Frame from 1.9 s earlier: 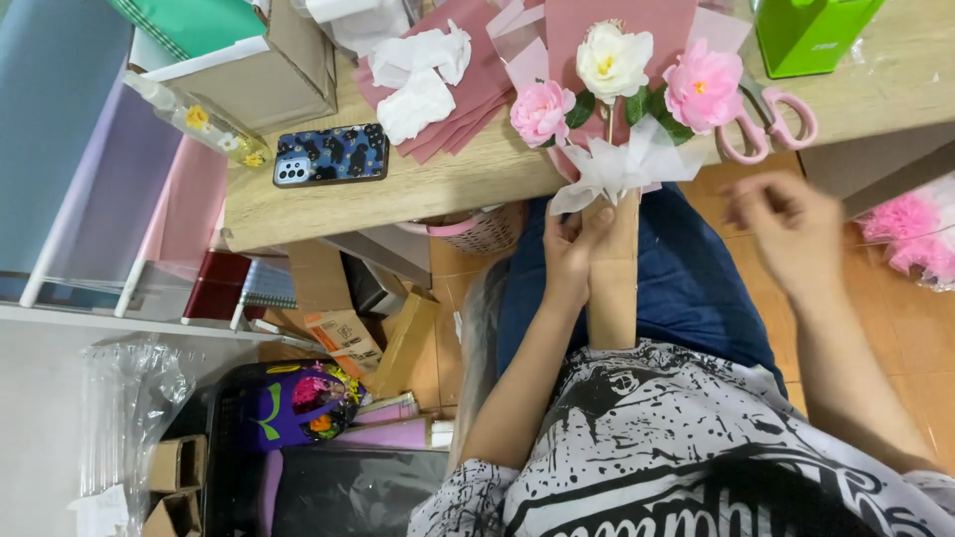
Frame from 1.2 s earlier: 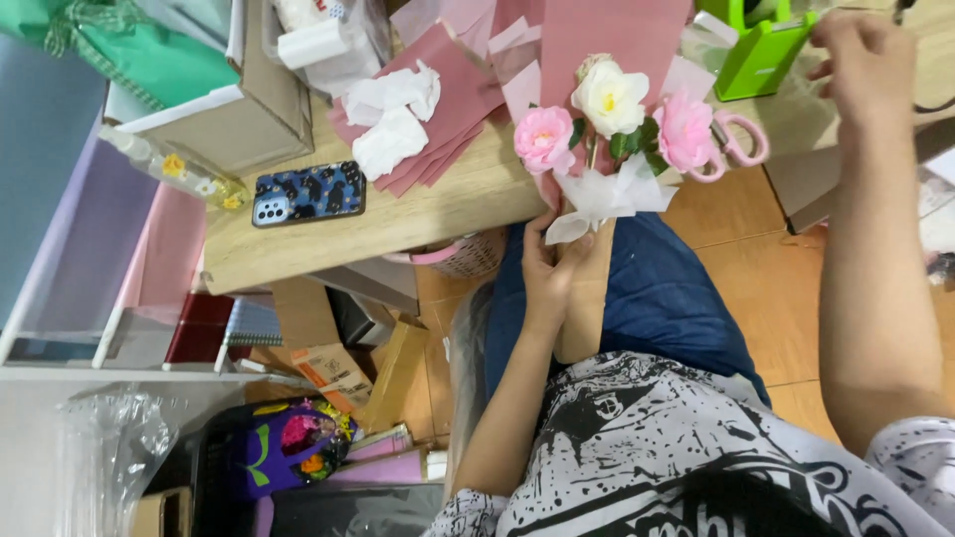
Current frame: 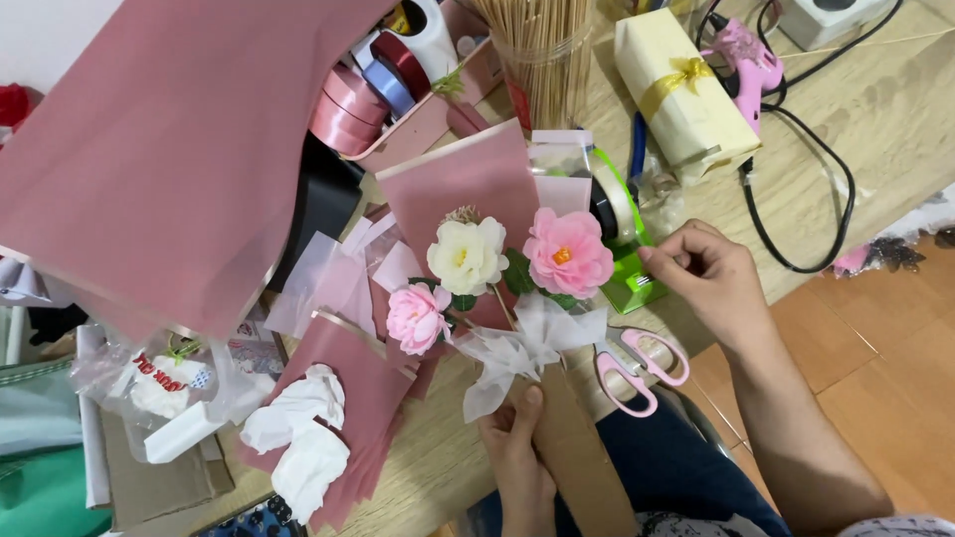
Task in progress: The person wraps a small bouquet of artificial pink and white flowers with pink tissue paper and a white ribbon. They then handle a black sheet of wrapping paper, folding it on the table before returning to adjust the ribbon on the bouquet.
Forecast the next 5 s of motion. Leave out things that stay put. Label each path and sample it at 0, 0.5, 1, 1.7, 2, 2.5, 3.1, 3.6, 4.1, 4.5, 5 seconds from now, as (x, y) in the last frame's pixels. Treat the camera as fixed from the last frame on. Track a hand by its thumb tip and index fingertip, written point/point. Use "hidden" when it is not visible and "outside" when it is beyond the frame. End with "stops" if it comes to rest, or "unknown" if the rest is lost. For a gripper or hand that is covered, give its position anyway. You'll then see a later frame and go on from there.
bouquet of pink and white artificial flowers with cardboard handle: (507, 306) (505, 309) (500, 308) (521, 309) (564, 436) (566, 482) (556, 470) (550, 463) (549, 457) stops
light pink translucent wrapping sheet: (391, 261) (392, 264) (392, 266) (397, 272) (552, 347) (561, 407) (554, 399) (549, 391) stops
strip of clear tape: (637, 236) (653, 242) (665, 294) (682, 415) outside (532, 460) (522, 466) (524, 445) (529, 436) stops
left hand: (531, 392)/(505, 369) (536, 395)/(505, 363) (536, 395)/(505, 365) (538, 434)/(483, 406) (498, 466)/(493, 456) (493, 506)/(501, 492) (496, 493)/(500, 476) (491, 484)/(495, 474) (497, 480)/(502, 470) (510, 477)/(500, 468) (501, 477)/(505, 467)
right hand: (642, 254)/(657, 273) (661, 252)/(674, 278) (667, 302)/(667, 321) (696, 418)/(685, 407) outside (538, 468)/(543, 475) (526, 474)/(524, 470) (525, 453)/(547, 458) (534, 441)/(556, 449) (535, 439)/(556, 439) (533, 428)/(567, 459)

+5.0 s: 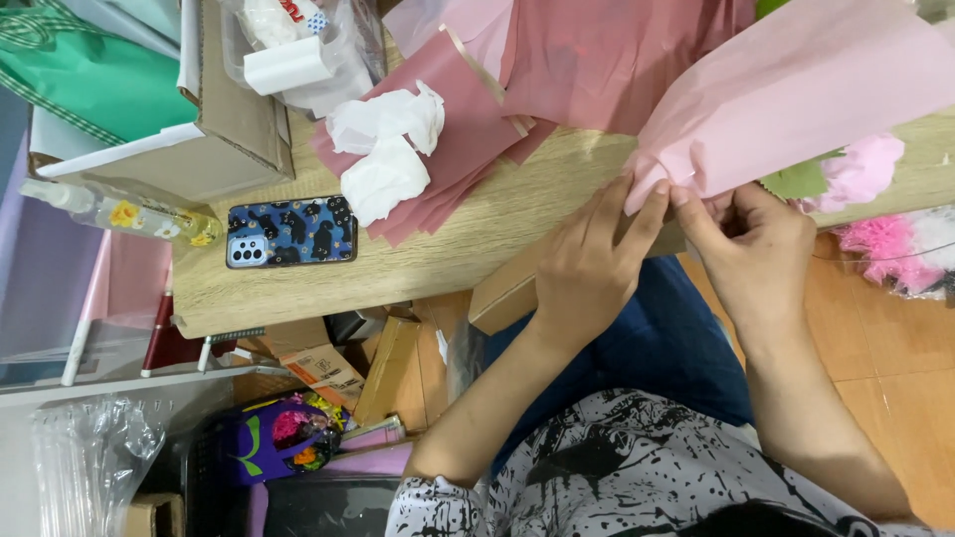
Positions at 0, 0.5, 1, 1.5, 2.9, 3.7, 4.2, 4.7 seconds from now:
bouquet of pink and white artificial flowers with cardboard handle: (731, 182) (741, 175) (726, 152) (725, 137) (698, 143) (665, 186) (665, 196) (714, 192)
light pink translucent wrapping sheet: (791, 87) (789, 86) (765, 58) (755, 47) (593, 80) (551, 107) (564, 99) (616, 93)
strip of clear tape: (673, 188) (678, 189) (670, 191) (659, 180) (630, 208) hidden hidden hidden
left hand: (639, 207)/(664, 186) (642, 201)/(670, 170) (641, 187)/(646, 158) (629, 188)/(634, 154) (643, 249)/(604, 203) (645, 288)/(604, 240) (646, 292)/(606, 237) (640, 288)/(613, 239)
right hand: (679, 187)/(700, 229) (681, 188)/(706, 234) (684, 196)/(682, 197) (672, 184)/(673, 199) (643, 214)/(672, 238) (662, 288)/(683, 247) (655, 286)/(673, 251) (674, 289)/(671, 299)

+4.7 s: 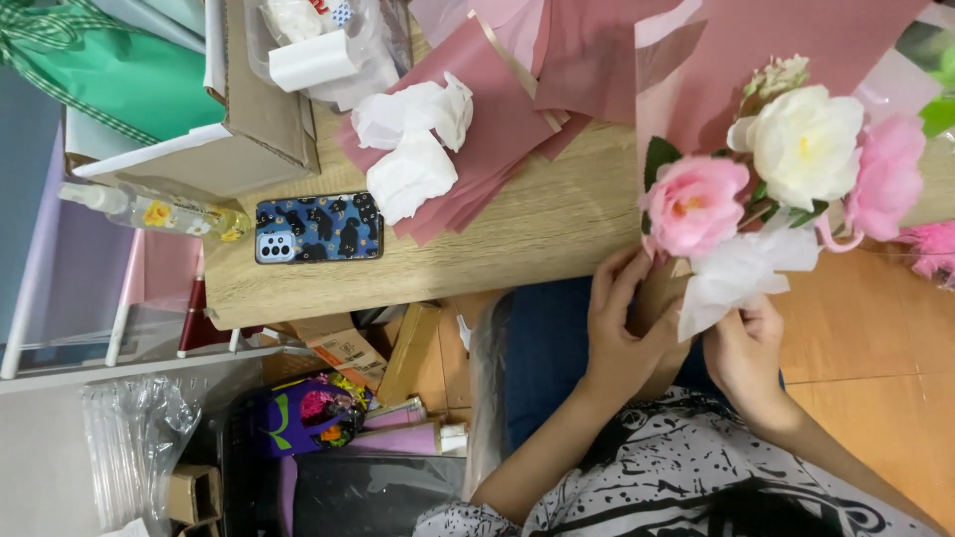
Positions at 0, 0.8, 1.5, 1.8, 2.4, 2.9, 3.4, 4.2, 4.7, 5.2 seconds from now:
bouquet of pink and white artificial flowers with cardboard handle: (761, 201) (764, 187) (745, 190) (729, 199) (713, 193) (693, 274) (712, 317) (711, 300) (721, 311) (722, 360)
light pink translucent wrapping sheet: (660, 97) (641, 95) (609, 96) (578, 119) (573, 121) (573, 157) (575, 209) (587, 171) (627, 215) (652, 234)
left hand: (677, 304)/(651, 252) (655, 256)/(659, 266) (667, 264)/(665, 240) (666, 274)/(661, 231) (655, 277)/(644, 262) (491, 218)/(539, 141) (578, 205)/(566, 171) (649, 314)/(637, 288) (670, 331)/(660, 276) (678, 364)/(669, 316)
right hand: (710, 297)/(706, 308) (739, 283)/(735, 293) (726, 277)/(735, 247) (726, 279)/(730, 262) (712, 284)/(709, 263) (694, 319)/(693, 300) (703, 345)/(696, 342) (702, 325)/(721, 300) (700, 315)/(728, 278) (702, 372)/(726, 348)

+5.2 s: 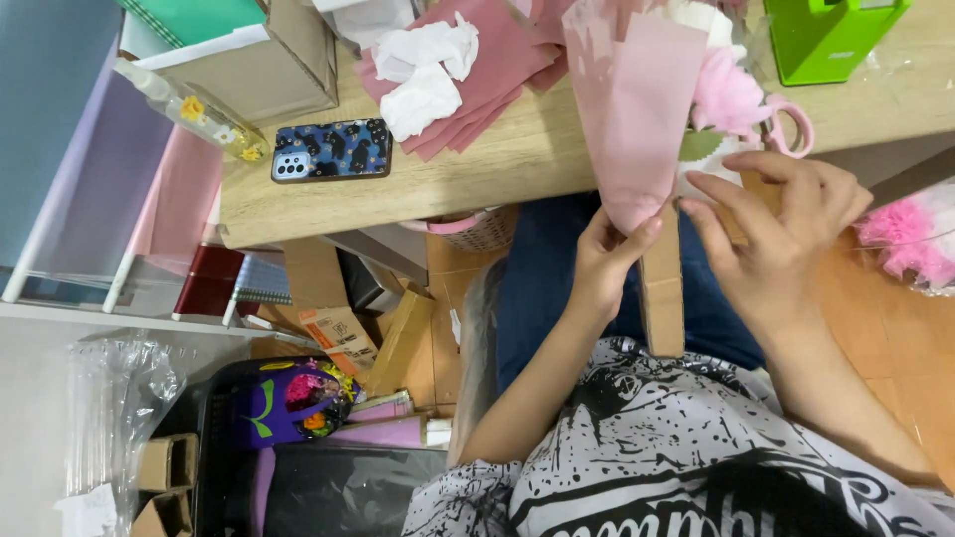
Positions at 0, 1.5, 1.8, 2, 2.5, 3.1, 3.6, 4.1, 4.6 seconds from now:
bouquet of pink and white artificial flowers with cardboard handle: (689, 142) (666, 35) outside outside (606, 37) stops
light pink translucent wrapping sheet: (634, 104) outside outside outside outside outside outside outside outside
left hand: (657, 224)/(651, 194) (645, 50)/(596, 40) (598, 24)/outside (568, 9)/outside (537, 10)/(546, 11) (569, 42)/(579, 47) (573, 53)/(582, 49) (574, 63)/(571, 68) (416, 105)/(407, 111)
right hand: (677, 198)/(697, 175) (657, 38)/(661, 38) outside (574, 14)/(573, 8) (584, 30)/(572, 43) (627, 46)/(615, 54) (638, 33)/(624, 32) outside (871, 108)/(872, 121)

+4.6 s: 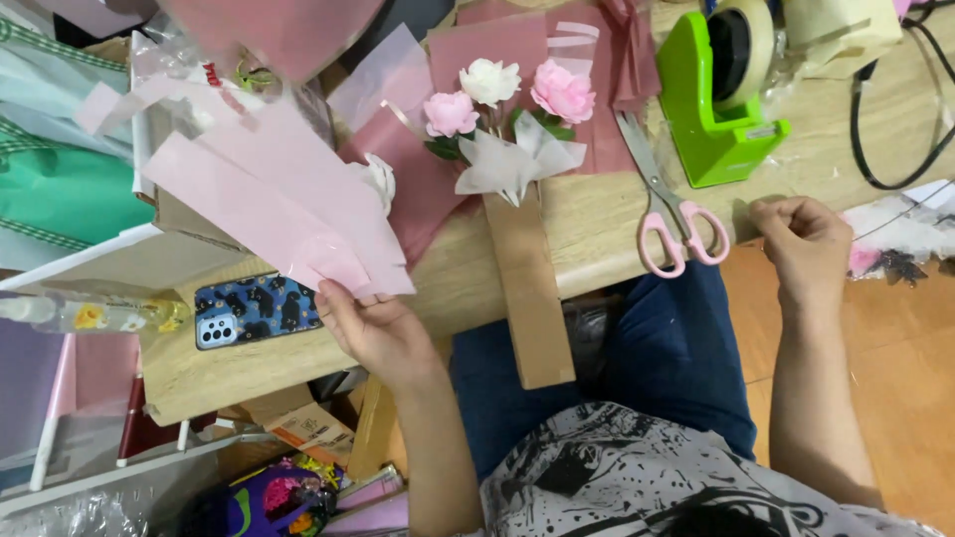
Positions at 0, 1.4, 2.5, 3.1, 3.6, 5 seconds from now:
bouquet of pink and white artificial flowers with cardboard handle: (510, 161) (510, 161) (672, 166) (600, 189) (589, 185) (567, 241)
light pink translucent wrapping sheet: (276, 194) (360, 195) (474, 167) (485, 172) (470, 155) (464, 200)
left hand: (326, 292)/(320, 288) (411, 250)/(370, 235) (498, 252)/(460, 213) (525, 271)/(516, 233) (531, 260)/(514, 216) (515, 298)/(507, 271)
right hand: (759, 205)/(762, 219) (551, 244)/(569, 222) (634, 280)/(644, 242) (599, 285)/(609, 232) (592, 288)/(616, 220) (578, 335)/(595, 263)

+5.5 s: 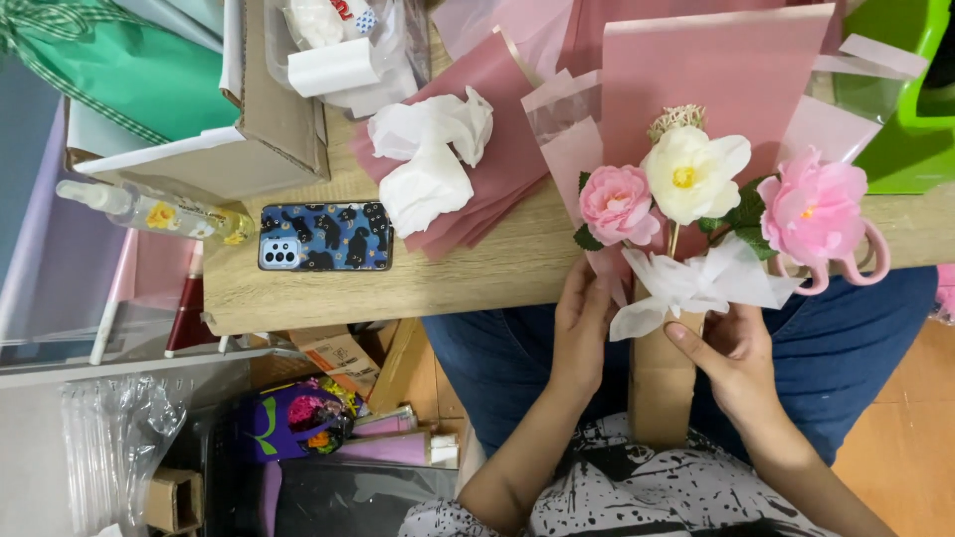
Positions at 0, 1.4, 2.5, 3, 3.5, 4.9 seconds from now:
bouquet of pink and white artificial flowers with cardboard handle: (694, 227) (717, 249) (703, 240) (696, 245) (716, 228) (724, 232)
light pink translucent wrapping sheet: (571, 157) (598, 159) (578, 155) (570, 154) (595, 140) (593, 125)
left hand: (602, 275)/(598, 245) (636, 288)/(638, 279) (635, 291)/(631, 278) (631, 290)/(628, 279) (642, 299)/(637, 265) (680, 307)/(635, 258)
right hand: (672, 328)/(710, 262) (682, 348)/(719, 285) (677, 339)/(720, 282) (681, 342)/(722, 289) (691, 324)/(711, 289) (694, 318)/(718, 289)

